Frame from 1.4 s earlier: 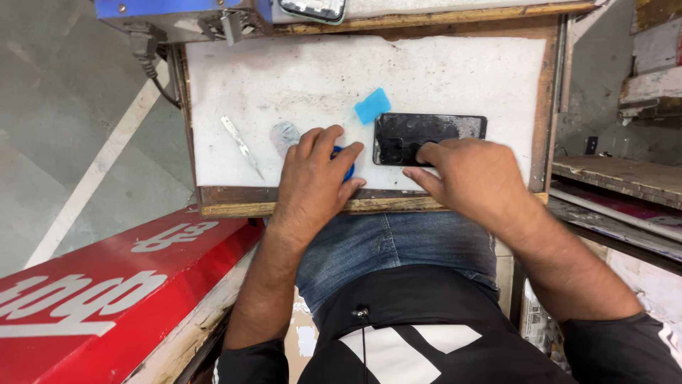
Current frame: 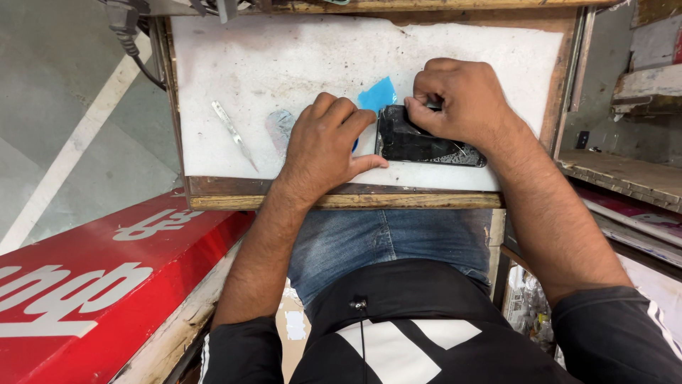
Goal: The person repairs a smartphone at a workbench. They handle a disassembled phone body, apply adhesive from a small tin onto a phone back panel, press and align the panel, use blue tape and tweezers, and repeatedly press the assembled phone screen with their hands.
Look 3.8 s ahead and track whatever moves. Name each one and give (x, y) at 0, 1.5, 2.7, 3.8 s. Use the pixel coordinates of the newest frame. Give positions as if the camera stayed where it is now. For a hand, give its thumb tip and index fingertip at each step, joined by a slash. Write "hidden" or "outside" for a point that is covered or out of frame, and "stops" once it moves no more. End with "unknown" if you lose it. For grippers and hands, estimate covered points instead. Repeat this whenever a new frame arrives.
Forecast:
round blue spool with yellow label: (343, 141) (346, 149) (364, 150) (362, 147)
left hand: (386, 174)/(373, 117) (391, 165)/(370, 120) (401, 163)/(381, 133) (399, 160)/(381, 127)
right hand: (412, 101)/(424, 101) (426, 104)/(439, 101) (445, 103)/(461, 110) (451, 107)/(466, 116)

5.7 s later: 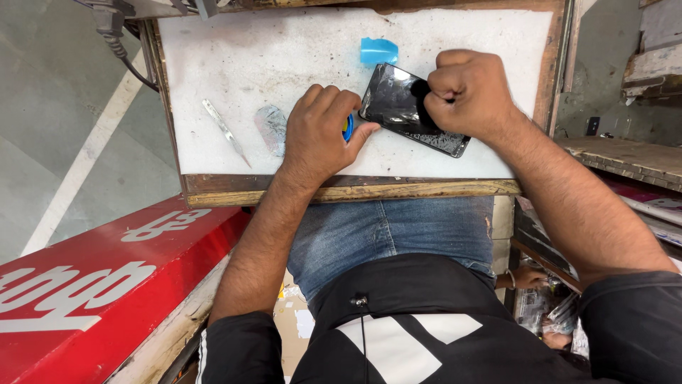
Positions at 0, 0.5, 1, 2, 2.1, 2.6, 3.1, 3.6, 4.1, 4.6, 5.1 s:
round blue spool with yellow label: (342, 126) (343, 136) (324, 156) (284, 164) (280, 165) (280, 165) (280, 165) (299, 137) (312, 116) hidden hidden
left hand: (381, 133)/(356, 109) (376, 129)/(357, 102) (365, 140)/(351, 128) (348, 153)/(335, 113) (377, 149)/(372, 90) (398, 150)/(397, 77) (397, 147)/(393, 72) (397, 147)/(394, 74) (334, 117)/(342, 93) (336, 148)/(343, 118) (319, 184)/(329, 155)
right hand: (438, 91)/(454, 100) (419, 91)/(442, 88) (380, 136)/(413, 76) (421, 93)/(437, 77) (418, 90)/(439, 84) (426, 82)/(461, 102) (493, 104)/(523, 138) (552, 132)/(571, 164) (465, 116)/(481, 86) (364, 141)/(386, 76) (363, 138)/(385, 73)

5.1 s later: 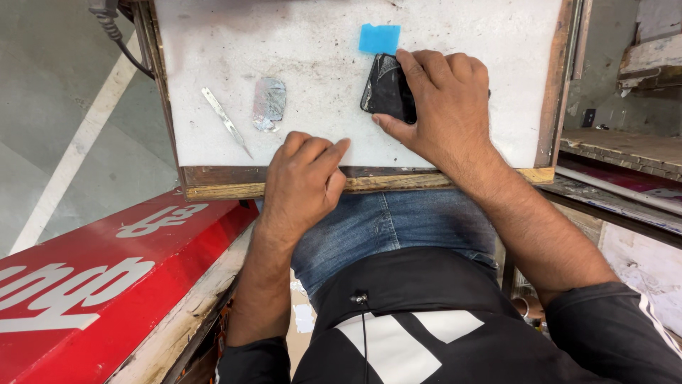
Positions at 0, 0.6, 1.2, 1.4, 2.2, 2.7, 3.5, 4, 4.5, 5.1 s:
black smartphone with cracked screen: (424, 94) (424, 94) (426, 95) (426, 95) (430, 96) (437, 101) (435, 113) stops
left hand: (335, 170)/(345, 140) (326, 209)/(333, 185) (331, 244)/(342, 224) (330, 251)/(341, 232) (306, 154)/(307, 137) (452, 75)/(445, 56) (450, 64)/(425, 87) (427, 74)/(409, 83) (406, 83)/(391, 89) (434, 79)/(420, 83)
right hand: (378, 122)/(404, 54) (379, 122)/(403, 54) (381, 126)/(405, 58) (381, 126)/(405, 58) (460, 79)/(466, 72) (478, 51)/(480, 53) (442, 153)/(449, 81) (450, 156)/(448, 89) stops

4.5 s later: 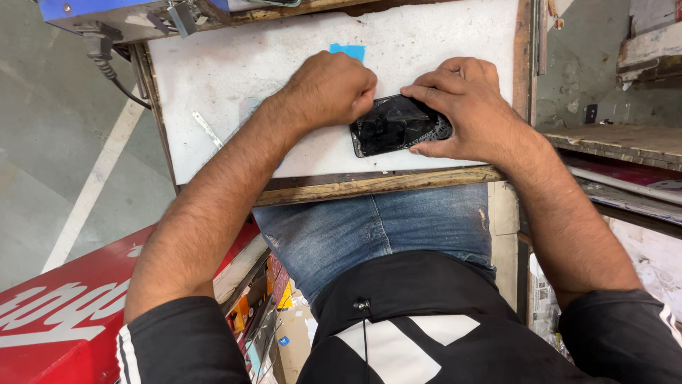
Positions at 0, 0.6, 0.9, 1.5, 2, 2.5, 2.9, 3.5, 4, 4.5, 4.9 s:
left hand: (370, 92)/(358, 99) (394, 86)/(382, 92) (380, 99)/(372, 89) (377, 85)/(362, 90) (385, 83)/(372, 90) (364, 103)/(366, 99) (340, 106)/(349, 106) (362, 86)/(363, 96) (372, 93)/(375, 104) (345, 100)/(350, 109) (350, 109)/(359, 100)

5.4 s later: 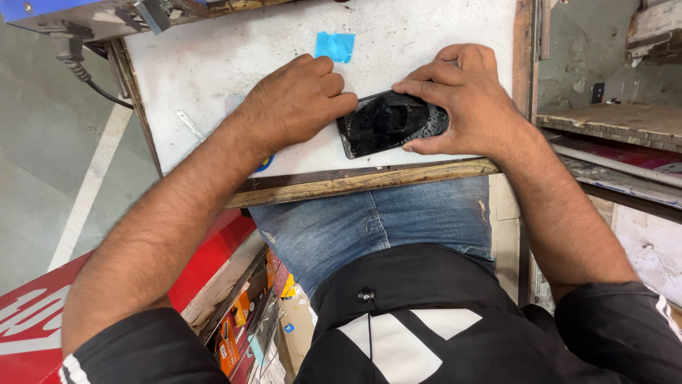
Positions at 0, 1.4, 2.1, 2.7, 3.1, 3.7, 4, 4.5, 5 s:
black smartphone with cracked screen: (394, 121) (402, 108) (398, 105) stops
small light blue plastic sheet: (335, 47) (335, 47) (329, 36) (313, 82) (326, 91) (330, 86) (332, 82) stops
left hand: (335, 107)/(338, 108) (212, 120)/(207, 104) (333, 51)/(325, 35) (317, 91)/(318, 79) (326, 91)/(325, 87) (325, 81)/(326, 86) (325, 78)/(325, 87) (333, 78)/(330, 83) (235, 103)/(207, 80)
right hand: (407, 154)/(400, 90) (405, 130)/(406, 84) (400, 137)/(399, 81) (401, 142)/(403, 95) (402, 145)/(412, 106) (401, 145)/(414, 107) (401, 145)/(413, 106) (399, 143)/(413, 104) (398, 142)/(406, 99)

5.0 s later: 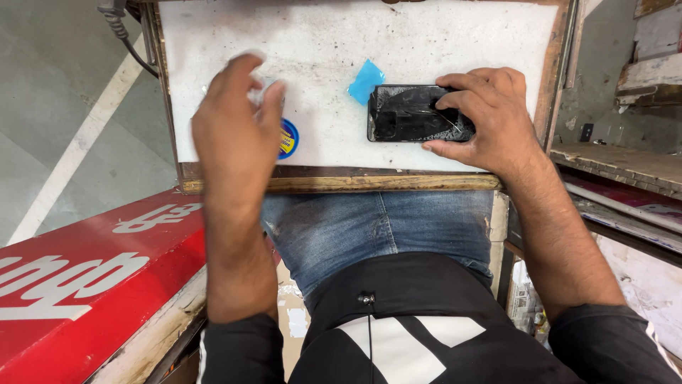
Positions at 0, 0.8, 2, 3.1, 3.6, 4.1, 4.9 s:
round blue spool with yellow label: (279, 139) (275, 171) (319, 124) (333, 138) (335, 134) stops
left hand: (280, 89)/(255, 62) (280, 174)/(263, 157) (345, 121)/(335, 95) (373, 147)/(356, 105) (376, 141)/(355, 106) (373, 141)/(356, 101) (373, 137)/(355, 112)
right hand: (426, 150)/(441, 109) (360, 184)/(349, 197) (394, 75)/(430, 76) (405, 71)/(438, 77) (423, 73)/(452, 82) (430, 80)/(458, 86) (431, 78)/(459, 88)

